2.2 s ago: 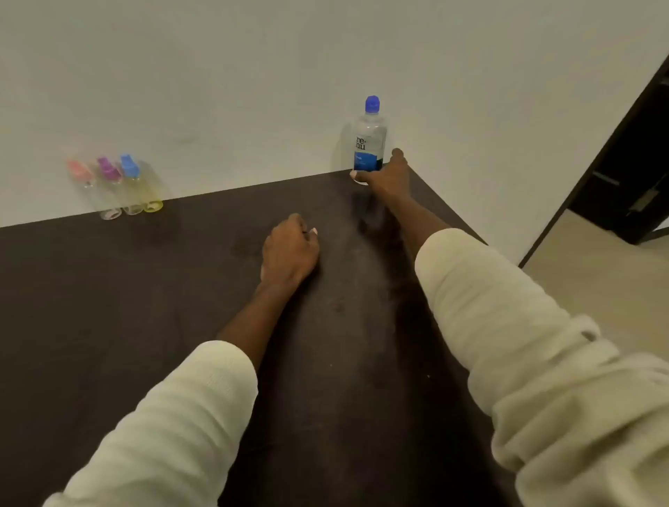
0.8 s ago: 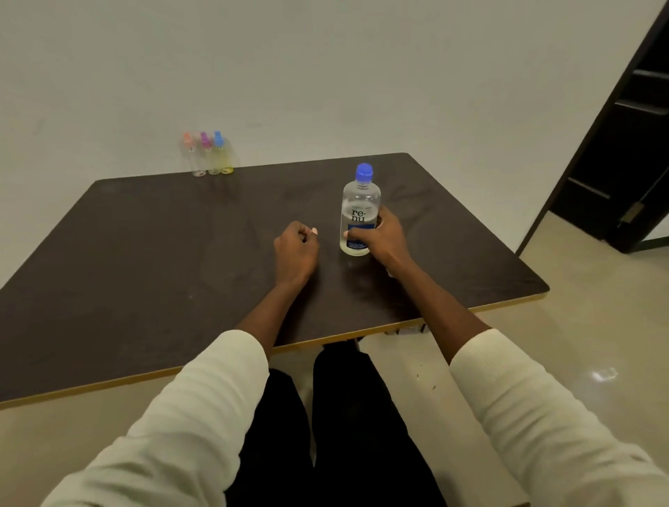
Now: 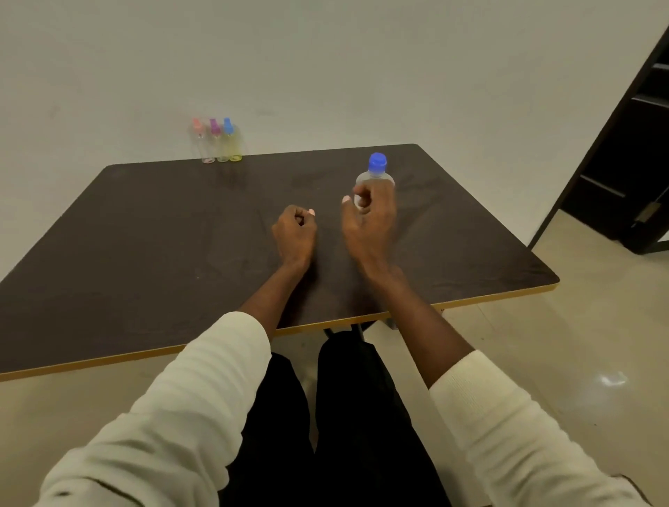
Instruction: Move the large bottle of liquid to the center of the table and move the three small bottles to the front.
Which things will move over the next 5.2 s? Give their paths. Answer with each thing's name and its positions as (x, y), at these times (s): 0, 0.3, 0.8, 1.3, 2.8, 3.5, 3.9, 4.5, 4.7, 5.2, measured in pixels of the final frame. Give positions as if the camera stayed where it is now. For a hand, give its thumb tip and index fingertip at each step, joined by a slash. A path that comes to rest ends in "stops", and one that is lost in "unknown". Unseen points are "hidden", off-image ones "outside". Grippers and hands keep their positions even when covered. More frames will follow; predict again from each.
small yellow bottle: (233, 147) (233, 147) (233, 147) (233, 147) (238, 149) (268, 220) (296, 246) stops
small spray bottle with purple cap: (218, 141) (218, 141) (218, 141) (218, 141) (223, 142) (239, 213) (268, 236) stops
light blue spray cap with tube: (228, 126) (228, 126) (228, 126) (228, 126) (237, 129) (271, 189) (298, 215) (287, 217) stops
left hand: (308, 212)/(309, 221) (238, 199)/(240, 206) (221, 159)/(215, 157) (209, 154)/(191, 142) (230, 150)/(224, 152) (253, 225)/(243, 216) (279, 248)/(269, 239) (276, 249)/(265, 237) (276, 253)/(264, 237) (236, 242)/(236, 236)
right hand: (351, 198)/(358, 196) (288, 200)/(287, 196) (242, 164)/(253, 161) (225, 147)/(243, 140) (235, 153)/(241, 153) (261, 227)/(265, 214) (293, 254)/(292, 233) (291, 257)/(283, 235) (291, 263)/(284, 237) (317, 238)/(306, 230)

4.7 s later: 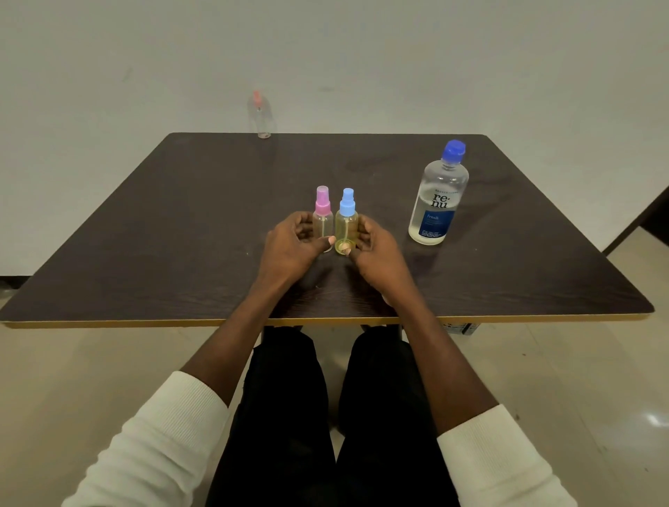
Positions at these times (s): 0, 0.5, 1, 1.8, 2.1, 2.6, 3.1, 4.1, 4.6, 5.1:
small yellow bottle: (346, 234) (346, 235) (346, 235) (346, 235) (346, 235) (346, 235) (346, 235) (346, 233) (363, 235) (372, 242)
small spray bottle with peach cap: (260, 115) (260, 115) (260, 115) (260, 115) (269, 114) (275, 139) (283, 196) (300, 216) stops
light blue spray cap with tube: (347, 203) (347, 202) (347, 202) (347, 202) (347, 202) (347, 202) (347, 202) (347, 202) (366, 204) (369, 204)
left hand: (330, 239)/(319, 220) (290, 223)/(290, 216) (277, 165)/(277, 167) (277, 123)/(257, 119) (278, 122)/(264, 121) (286, 148)/(274, 147) (297, 214)/(283, 209) (314, 244)/(298, 213) (306, 233)/(302, 221) (371, 218)/(374, 202)
right hand: (344, 251)/(340, 222) (372, 227)/(363, 217) (364, 189)/(353, 184) (348, 167)/(339, 167) (346, 166)/(338, 167) (344, 170)/(335, 169) (365, 220)/(356, 214) (340, 245)/(360, 211) (355, 244)/(358, 228) (368, 254)/(362, 236)

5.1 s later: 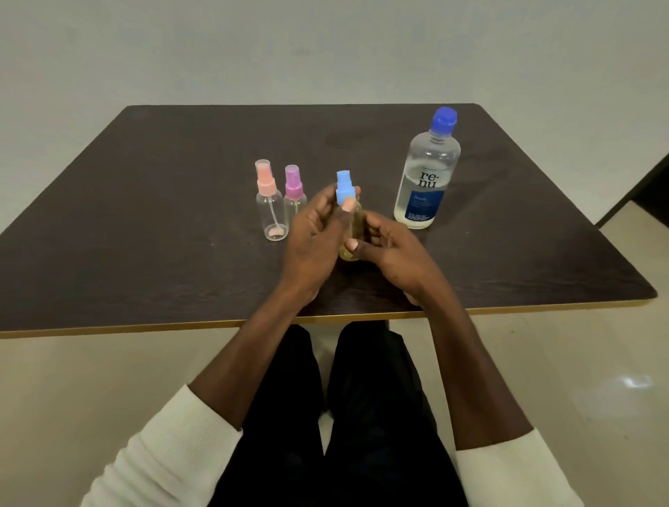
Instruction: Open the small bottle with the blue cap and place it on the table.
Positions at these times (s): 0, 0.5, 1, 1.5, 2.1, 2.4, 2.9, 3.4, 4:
small yellow bottle: (351, 230) (344, 245) (346, 249) (349, 246) (351, 245) (350, 245) (344, 243) (297, 238) (226, 231)
light blue spray cap with tube: (345, 187) (337, 198) (334, 202) (339, 197) (345, 200) (342, 199) (301, 181) (217, 175) (189, 193)
left hand: (349, 202)/(352, 184) (350, 208)/(341, 202) (351, 207)/(343, 195) (347, 206)/(344, 195) (346, 211)/(342, 193) (343, 210)/(341, 195) (311, 193)/(292, 180) (224, 180)/(217, 182) (201, 194)/(185, 200)
right hand: (347, 243)/(340, 222) (337, 269)/(343, 242) (336, 271)/(348, 243) (336, 268)/(349, 240) (340, 268)/(353, 241) (340, 266)/(353, 240) (337, 270)/(345, 239) (289, 262)/(293, 230) (218, 253)/(234, 225)

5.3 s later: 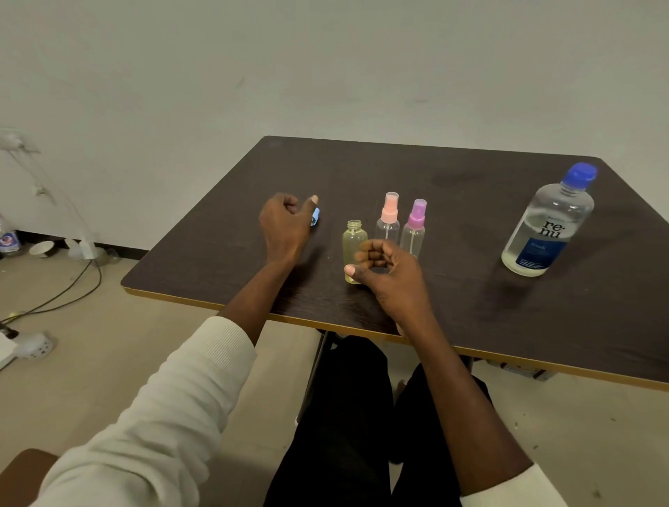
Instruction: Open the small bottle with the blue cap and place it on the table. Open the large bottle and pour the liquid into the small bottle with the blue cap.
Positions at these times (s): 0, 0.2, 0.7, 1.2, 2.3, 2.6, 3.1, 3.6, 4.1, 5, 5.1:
large clear bottle with blue label: (548, 226) (548, 226) (548, 226) (548, 226) (556, 229) (556, 228) (560, 225) (571, 229) (571, 229) (563, 228) (562, 227)
small yellow bottle: (354, 251) (356, 251) (489, 256) (503, 260) (545, 261) stops
dark blue screw cap: (580, 176) (580, 176) hidden hidden (590, 172) (593, 174) (599, 160) (646, 167) (616, 261) (633, 269) (633, 269)
left hand: (313, 196)/(301, 208) (299, 191)/(295, 201) (457, 262)/(442, 245) (494, 262)/(482, 240) (586, 179)/(590, 169) (612, 187)/(584, 169) (594, 171)/(575, 150) (632, 180)/(612, 136) (580, 208)/(575, 180) (507, 256)/(473, 203) (504, 263)/(468, 212)
right hand: (347, 268)/(358, 248) (347, 268)/(360, 246) (460, 267)/(472, 246) (477, 276)/(482, 254) (534, 225)/(561, 198) (532, 227)/(561, 199) (529, 229)/(562, 198) (645, 165)/(637, 160) (613, 257)/(612, 253) (527, 218)/(571, 188) (527, 215)/(570, 188)

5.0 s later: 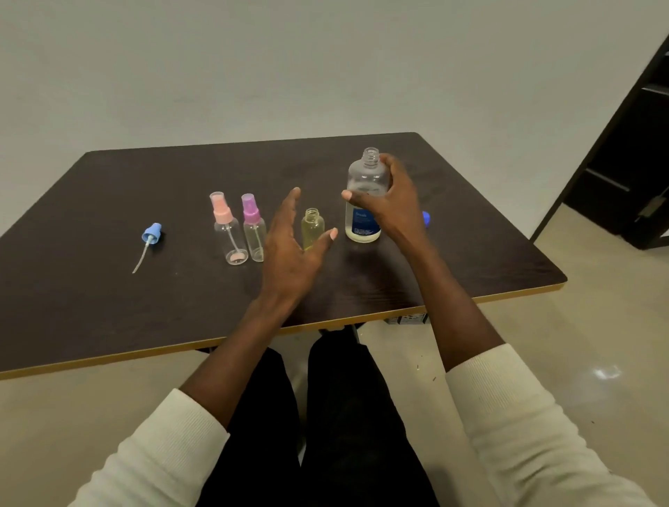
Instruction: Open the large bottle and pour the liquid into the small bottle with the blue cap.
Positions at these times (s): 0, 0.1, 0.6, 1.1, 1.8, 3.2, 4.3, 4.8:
large clear bottle with blue label: (366, 197) (366, 196) (363, 209) (362, 215) (351, 215) (354, 211) (352, 206) (354, 203)
small yellow bottle: (313, 230) (313, 230) (304, 237) (299, 231) (290, 228) (291, 236) stops
left hand: (333, 231)/(295, 189) (335, 237)/(296, 198) (327, 246)/(313, 223) (328, 242)/(315, 216) (325, 241)/(308, 211) (324, 245)/(312, 220) stops
right hand: (341, 193)/(373, 162) (341, 191)/(373, 162) (343, 203)/(361, 169) (347, 232)/(343, 187) (341, 234)/(330, 191) (341, 233)/(321, 194) (337, 226)/(313, 190) (338, 224)/(313, 190)

